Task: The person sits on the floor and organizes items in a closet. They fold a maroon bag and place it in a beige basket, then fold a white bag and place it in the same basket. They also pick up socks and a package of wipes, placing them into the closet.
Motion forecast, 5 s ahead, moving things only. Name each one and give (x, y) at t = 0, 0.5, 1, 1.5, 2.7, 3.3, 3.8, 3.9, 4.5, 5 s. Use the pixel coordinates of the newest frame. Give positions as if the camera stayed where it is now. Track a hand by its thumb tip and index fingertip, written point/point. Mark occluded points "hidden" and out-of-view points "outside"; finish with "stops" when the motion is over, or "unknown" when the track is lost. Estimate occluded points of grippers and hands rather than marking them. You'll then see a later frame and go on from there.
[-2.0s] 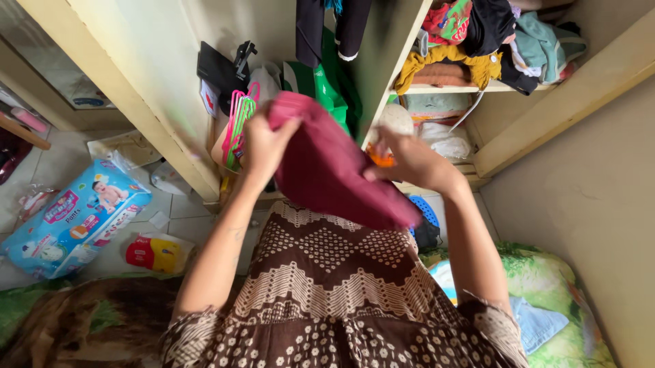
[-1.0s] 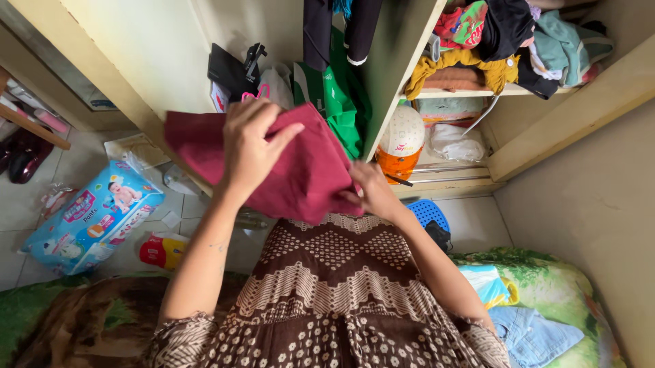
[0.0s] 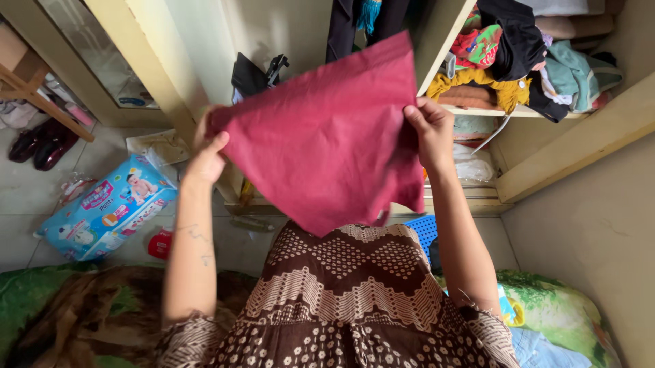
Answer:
maroon fabric bag: (333, 138) (345, 125) (333, 141) (345, 138) (337, 193) (317, 148) (312, 204) (309, 195) (330, 160) (324, 160)
left hand: (236, 136)/(231, 114) (273, 130)/(273, 120) (267, 128)/(269, 107) (253, 140)/(265, 144) (284, 163)/(287, 169) (261, 176)/(262, 171) (258, 207)/(252, 182) (256, 192)/(247, 167) (278, 161)/(276, 131) (284, 157)/(300, 136)
right hand: (406, 107)/(406, 108) (431, 103)/(439, 100) (406, 136)/(410, 125) (420, 125)/(425, 118) (402, 158)/(401, 142) (388, 164)/(383, 165) (366, 181)/(362, 163) (365, 183)/(361, 159) (389, 107)/(387, 104) (373, 118)/(374, 116)

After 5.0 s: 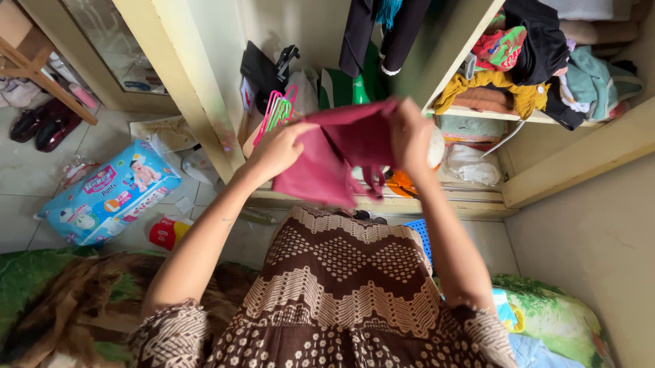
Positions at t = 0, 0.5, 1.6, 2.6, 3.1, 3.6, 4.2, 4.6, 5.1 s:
maroon fabric bag: (336, 151) (321, 142) (328, 141) (325, 176) (313, 171) (323, 172) (308, 173) (309, 176) (320, 177)
left hand: (295, 146)/(313, 126) (309, 134)/(306, 120) (307, 150)/(302, 123) (313, 163)/(319, 150) (302, 158)/(305, 153) (305, 166)/(315, 162) (301, 183)/(302, 170) (294, 187)/(301, 173) (316, 180)/(310, 166)
right hand: (389, 111)/(392, 109) (315, 176)/(319, 156) (346, 165)/(346, 140) (352, 166)/(339, 155) (350, 175)/(347, 159) (350, 169)/(343, 164) (311, 221)/(321, 168) (319, 209)/(315, 179) (331, 182)/(348, 161)

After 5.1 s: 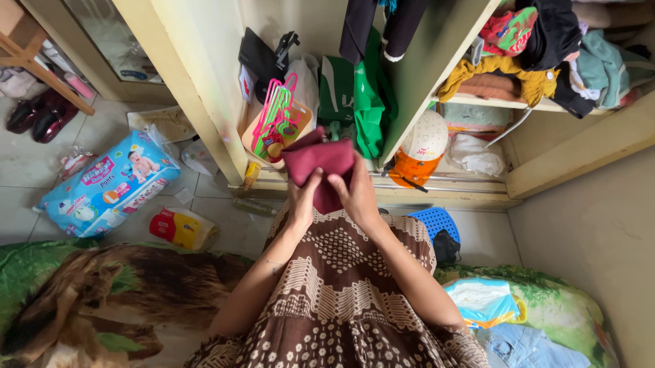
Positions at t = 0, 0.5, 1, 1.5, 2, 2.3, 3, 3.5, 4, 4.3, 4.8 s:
maroon fabric bag: (321, 169) (338, 196) (345, 177) (369, 169) (398, 187) (404, 184) (432, 187) (451, 192) (460, 198) stops
beige plastic basket: (276, 133) (276, 133) (276, 133) (276, 133) (278, 122) (283, 112) (338, 203) (364, 204) stops
bunch of pink and green hangers: (276, 112) (276, 112) (276, 112) (276, 112) (279, 106) (281, 94) (349, 178) (375, 182) (386, 188) (383, 185) (381, 180)
left hand: (318, 172)/(311, 157) (325, 187)/(334, 186) (334, 180)/(340, 179) (325, 167)/(314, 159) (284, 152)/(285, 154) (280, 153)/(282, 143) (315, 236)/(318, 233) (342, 231)/(350, 218) (378, 191)/(384, 190) (385, 184)/(394, 182) (369, 194)/(388, 189)
right hand: (333, 174)/(350, 152) (351, 171)/(353, 168) (339, 208)/(340, 173) (376, 173)/(379, 156) (400, 192)/(404, 183) (405, 192)/(409, 183) (429, 195)/(435, 188) (447, 201)/(455, 193) (454, 206)/(461, 201) stops

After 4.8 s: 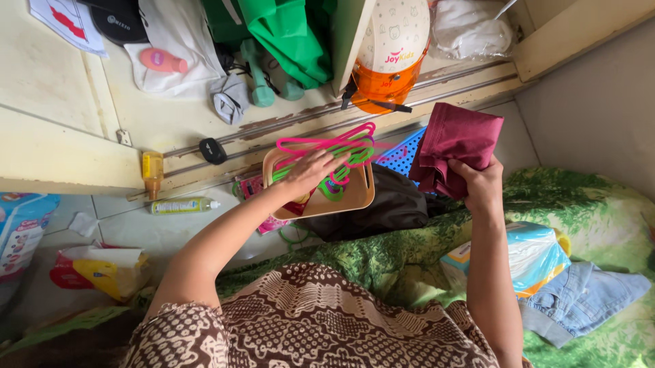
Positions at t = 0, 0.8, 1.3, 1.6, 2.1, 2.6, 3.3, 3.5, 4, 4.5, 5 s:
maroon fabric bag: (456, 147) (445, 150) (349, 168) (332, 193) (338, 195) (321, 191) (327, 183) (326, 183) (323, 191) stops
bunch of pink and green hangers: (336, 155) (331, 158) (321, 153) (326, 151) (333, 154) (325, 151) (317, 147) stops
left hand: (322, 165)/(347, 151) (327, 180)/(327, 168) (318, 181)/(329, 170) (310, 196)/(323, 182) (293, 200)/(285, 205) (300, 205)/(292, 203) (311, 208)/(308, 208) (316, 209)/(317, 206) (323, 213)/(332, 206) (210, 90)/(212, 85) (201, 115)/(198, 103)
right hand: (451, 161)/(460, 148) (441, 164)/(447, 151) (369, 174)/(361, 157) (345, 192)/(329, 170) (355, 194)/(339, 184) (338, 179)/(328, 167) (350, 186)/(332, 163) (344, 170)/(331, 161) (349, 186)/(330, 159) (323, 172)/(311, 153) (331, 177)/(316, 163)

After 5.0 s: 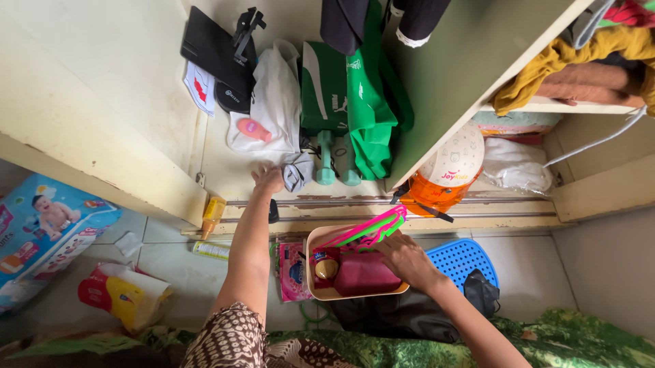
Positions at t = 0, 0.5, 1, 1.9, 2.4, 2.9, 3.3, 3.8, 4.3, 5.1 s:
white bag with black lettering: (269, 104) (269, 104) (271, 88) outside (334, 339) outside outside (497, 309) (413, 363) outside
left hand: (279, 178)/(279, 167) (278, 176)/(278, 160) (265, 106)/(263, 84) (311, 174)/(329, 148) (221, 171)/(206, 149) (382, 248)/(456, 210) (392, 262)/(414, 206) (304, 216)/(298, 203) (347, 225)/(336, 187) (338, 228)/(301, 180)
right hand: (383, 261)/(373, 243) (384, 270)/(376, 253) (384, 268)/(374, 250) (358, 203)/(374, 138) (465, 179)/(474, 172) (400, 247)/(416, 187) (420, 208)/(423, 193) outside (522, 193)/(548, 165) (521, 228)/(509, 218)

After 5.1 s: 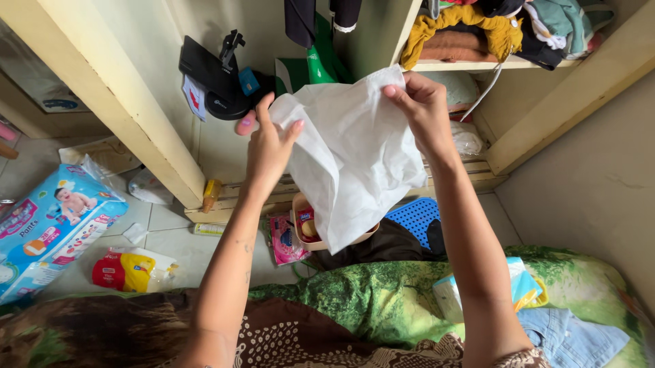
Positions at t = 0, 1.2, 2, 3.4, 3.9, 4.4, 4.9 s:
white bag with black lettering: (353, 153) (349, 174) (302, 143) (348, 207) (337, 241) (335, 238) (322, 168)
left hand: (299, 122)/(273, 97) (340, 132)/(326, 99) (209, 79)/(203, 74) (290, 190)/(289, 195) (281, 237)/(270, 232) (284, 240)/(283, 240) (258, 155)/(241, 128)
right hand: (386, 89)/(384, 90) (343, 120)/(344, 116) (430, 129)/(428, 130) (376, 269)/(363, 278) (367, 202)/(375, 195) (370, 204)/(373, 206) (396, 142)/(396, 118)

